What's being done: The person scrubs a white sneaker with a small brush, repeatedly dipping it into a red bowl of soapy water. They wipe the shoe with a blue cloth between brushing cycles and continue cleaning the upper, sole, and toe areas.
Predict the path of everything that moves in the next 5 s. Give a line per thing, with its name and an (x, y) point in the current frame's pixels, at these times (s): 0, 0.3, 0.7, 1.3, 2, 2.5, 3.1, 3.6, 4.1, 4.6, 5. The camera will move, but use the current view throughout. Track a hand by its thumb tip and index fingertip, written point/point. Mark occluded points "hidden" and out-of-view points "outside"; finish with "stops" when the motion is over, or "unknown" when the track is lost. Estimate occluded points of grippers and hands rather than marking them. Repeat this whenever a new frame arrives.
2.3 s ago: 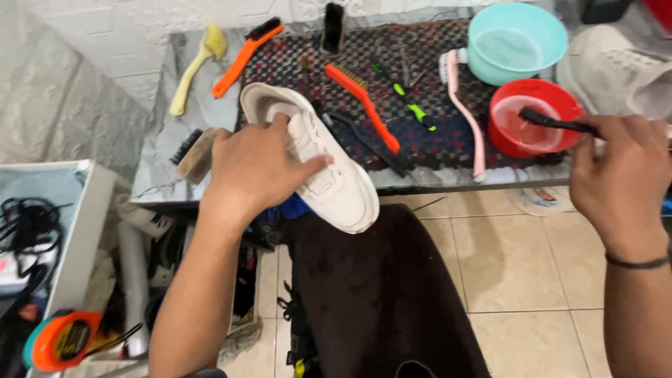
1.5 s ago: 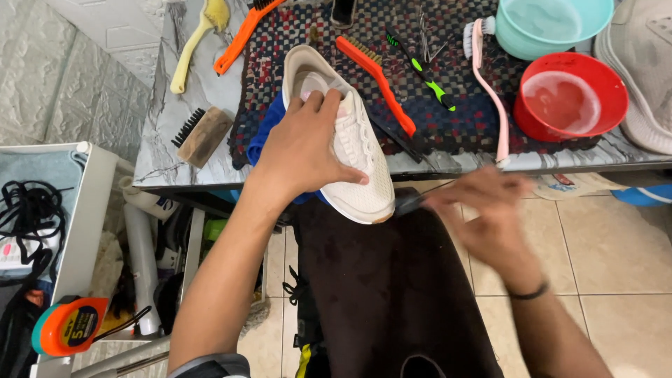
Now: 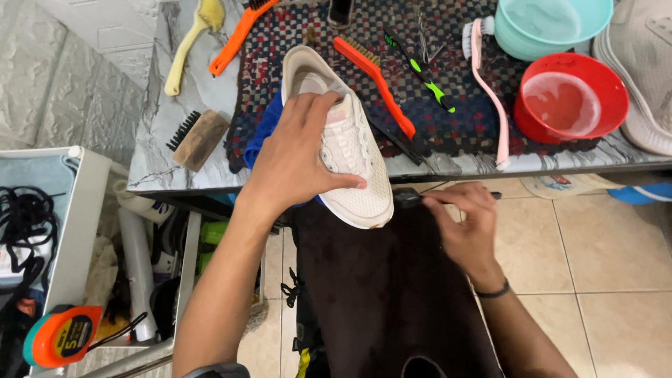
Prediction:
white sneaker: (340, 140) (340, 140) (341, 139) (334, 138) (329, 132) (331, 133) (343, 132) (345, 137) stops
small black scrubbing brush: (446, 197) (447, 197) (465, 223) (593, 97) (377, 166) (385, 180) (417, 215) (435, 225) (457, 204) (443, 210) (454, 198)
left hand: (364, 188)/(339, 98) (365, 189)/(335, 98) (359, 179)/(321, 98) (307, 108)/(288, 52) (340, 117)/(290, 48) (340, 117)/(290, 48) (339, 112)/(293, 49) (337, 113)/(291, 50) (336, 110)/(293, 49) (335, 114)/(288, 44) (335, 116)/(289, 46)
right hand: (424, 200)/(426, 196) (426, 200)/(431, 197) (452, 221)/(450, 218) (621, 118)/(599, 98) (362, 198)/(366, 201) (370, 204)/(377, 207) (383, 218)/(392, 221) (407, 221)/(408, 226) (436, 210)/(439, 211) (431, 208)/(432, 215) (438, 198)/(449, 211)

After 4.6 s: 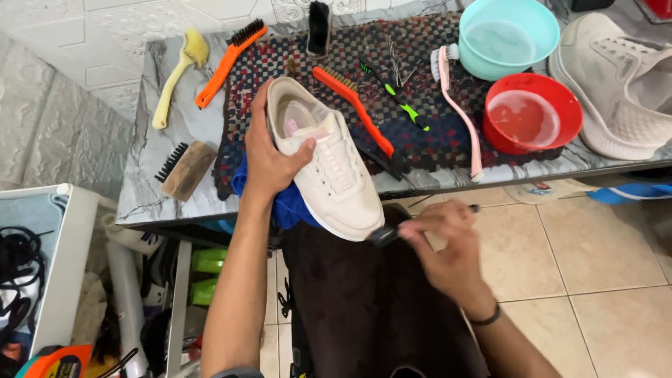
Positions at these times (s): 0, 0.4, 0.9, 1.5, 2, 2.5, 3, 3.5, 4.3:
white sneaker: (326, 160) (327, 163) (323, 164) (317, 162) (317, 144) stops
small black scrubbing brush: (422, 224) (431, 212) (405, 97) (398, 104) stops
blue cloth: (281, 202) (281, 202) (281, 202) (283, 184) (265, 200) (292, 204) (288, 203) (270, 220) (379, 284)
left hand: (315, 140)/(267, 79) (315, 142)/(267, 81) (315, 142)/(265, 80) (275, 171)/(267, 159) (223, 193)/(219, 186) (339, 227)/(341, 227) (327, 222)/(330, 226) (249, 253)/(247, 249) (314, 211)/(300, 201)
right hand: (410, 222)/(412, 229) (416, 213)/(427, 224) (416, 118)/(411, 93) (329, 164)/(319, 113) (323, 119)/(333, 92) (318, 123)/(326, 98) (318, 124)/(325, 97) (353, 260)/(341, 245) (390, 306)/(392, 295)

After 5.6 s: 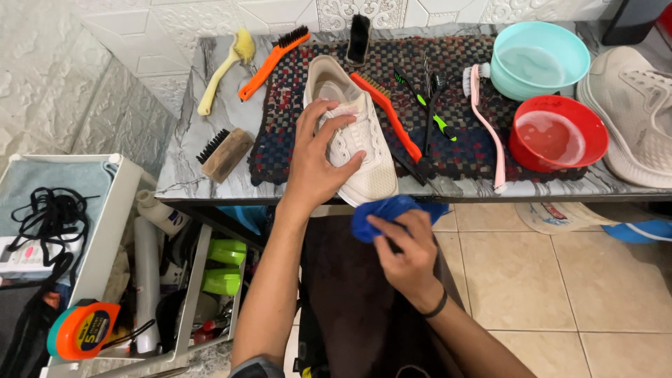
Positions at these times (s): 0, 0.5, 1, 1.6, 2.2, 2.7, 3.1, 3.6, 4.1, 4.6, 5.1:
white sneaker: (352, 132) (353, 135) (349, 137) (349, 136) (349, 136) (349, 135) (339, 134) (342, 134) (342, 135) (332, 136) (329, 137)
small black scrubbing brush: (429, 113) (429, 113) (429, 113) (429, 113) (437, 102) (548, 55) (564, 71) (599, 133) (462, 177) (436, 150) (400, 167)
blue cloth: (391, 215) (394, 219) (384, 217) (374, 274) (258, 147) (252, 144) stops
left hand: (364, 150)/(354, 119) (362, 152)/(353, 120) (360, 160)/(352, 124) (347, 262)/(370, 230) (301, 161)/(304, 114) (333, 107)/(338, 91) (300, 104)/(324, 98) (312, 102)/(319, 102) (316, 104)/(320, 103) (300, 115)/(317, 90) (295, 112)/(316, 93)
right hand: (376, 229)/(373, 218) (395, 217)/(393, 205) (395, 196)/(400, 177) (393, 287)/(394, 270) (423, 119)/(433, 114) (564, 72)/(548, 64) (577, 78)/(574, 67) (616, 145)/(607, 131) (440, 178)/(459, 181) (414, 156)/(429, 155) (379, 175)/(390, 170)

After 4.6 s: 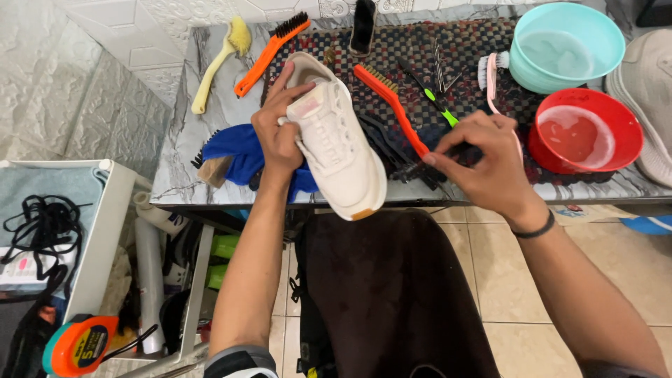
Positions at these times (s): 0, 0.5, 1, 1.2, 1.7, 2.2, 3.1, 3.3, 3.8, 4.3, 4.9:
white sneaker: (333, 139) (329, 140) (331, 142) (333, 139) (335, 139) (341, 139) (345, 125) (348, 123) (346, 124) stops
small black scrubbing brush: (446, 156) (407, 178) (423, 175) (436, 161) (608, 127) (614, 144) (436, 183) (459, 188) (508, 176) (502, 159) (624, 145)
left hand: (296, 119)/(314, 90) (291, 116)/(314, 93) (297, 116)/(311, 89) (297, 116)/(312, 89) (304, 119)/(314, 98) (312, 132)/(311, 109) (333, 121)/(319, 109) (335, 122)/(321, 110) (331, 124)/(318, 112) (329, 125)/(310, 120) (331, 111)/(305, 116)
right hand: (422, 161)/(438, 161) (383, 186)/(396, 180) (394, 182)/(413, 180) (404, 178)/(416, 175) (578, 132)/(579, 125) (627, 159)/(610, 139) (413, 185)/(406, 182) (429, 192)/(423, 191) (475, 177)/(468, 174) (462, 164)/(454, 164) (613, 148)/(611, 139)

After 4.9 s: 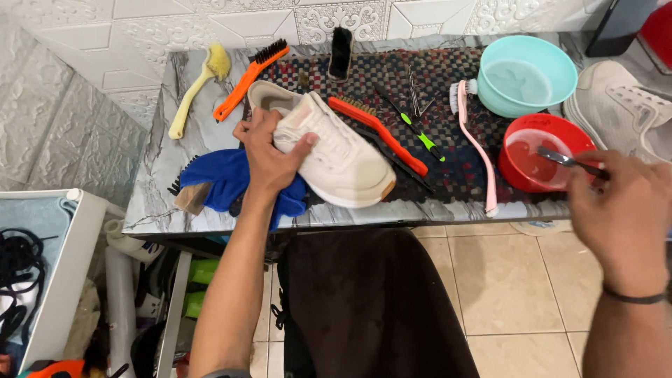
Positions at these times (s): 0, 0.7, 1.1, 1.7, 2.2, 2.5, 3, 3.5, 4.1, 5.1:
small black scrubbing brush: (588, 168) (441, 208) (456, 187) (457, 175) (430, 202) (485, 182) (484, 191) (489, 200) (471, 196) (492, 184)
right hand: (578, 170)/(576, 162) (421, 212)/(419, 210) (422, 199)/(415, 202) (424, 188)/(413, 192) (409, 213)/(392, 214) (446, 184)/(434, 186) (443, 193)/(434, 192) (449, 194)/(439, 197) (435, 193)/(430, 194) (446, 187)/(436, 185)

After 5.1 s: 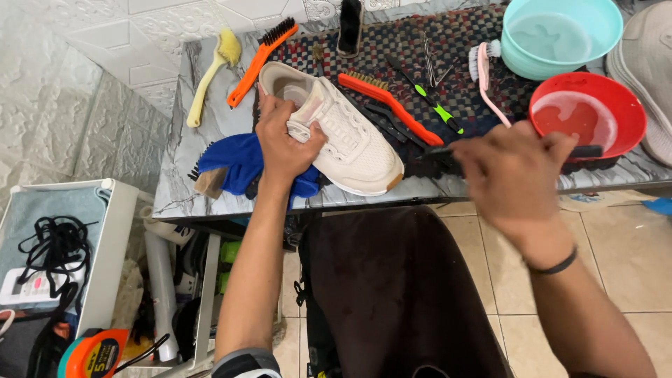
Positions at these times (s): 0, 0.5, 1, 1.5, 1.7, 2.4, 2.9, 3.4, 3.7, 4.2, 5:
white sneaker: (334, 131) (331, 130) (334, 132) (333, 132) (332, 132) (332, 133) (333, 130) (333, 131) (333, 128) (333, 130) (303, 105)
small black scrubbing brush: (509, 152) (438, 160) (467, 138) (546, 111) (596, 126) (408, 210) (426, 214) (446, 216) (420, 209) (457, 210) (626, 142)
left hand: (314, 124)/(297, 123) (314, 124)/(296, 124) (316, 124)/(296, 126) (315, 126)/(296, 126) (315, 126)/(295, 127) (318, 122)/(295, 127) (320, 123)/(296, 126) (317, 125)/(296, 127) (317, 124)/(296, 126) (319, 125)/(295, 129) (289, 65)/(251, 109)
right hand: (459, 159)/(448, 158) (405, 171)/(395, 175) (418, 149)/(416, 161) (546, 110)/(548, 106) (608, 130)/(608, 119) (379, 214)/(372, 207) (391, 214)/(388, 211) (403, 210)/(399, 205) (382, 208)/(380, 205) (419, 205)/(413, 201) (635, 150)/(617, 137)

